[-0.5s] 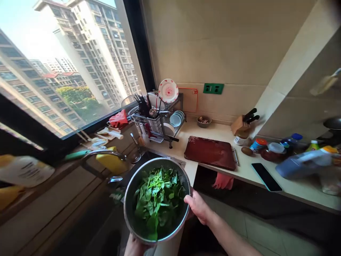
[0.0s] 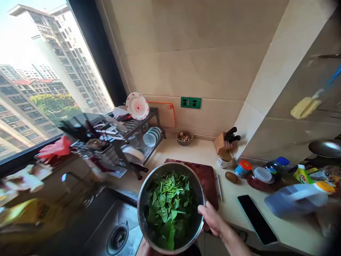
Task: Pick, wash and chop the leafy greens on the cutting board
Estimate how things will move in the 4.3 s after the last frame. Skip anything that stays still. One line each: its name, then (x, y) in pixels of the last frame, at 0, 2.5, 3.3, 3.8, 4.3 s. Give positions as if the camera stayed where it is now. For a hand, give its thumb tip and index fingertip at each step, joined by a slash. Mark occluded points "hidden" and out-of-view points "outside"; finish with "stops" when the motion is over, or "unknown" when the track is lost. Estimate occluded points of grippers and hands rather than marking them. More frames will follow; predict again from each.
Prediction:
dark red-brown cutting board: (205, 181) outside (83, 248) stops
left hand: (160, 218)/(166, 208) outside unknown
right hand: (198, 210)/(198, 208) (112, 248)/outside (47, 219)/(43, 233) outside unknown

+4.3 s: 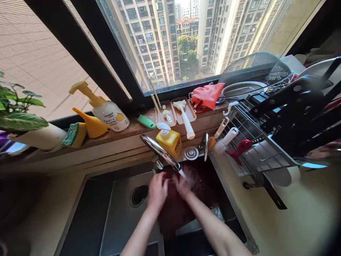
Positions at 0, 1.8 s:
dark red-brown cutting board: (186, 201) (223, 233)
left hand: (168, 180)/(168, 177) (219, 244)/(207, 227)

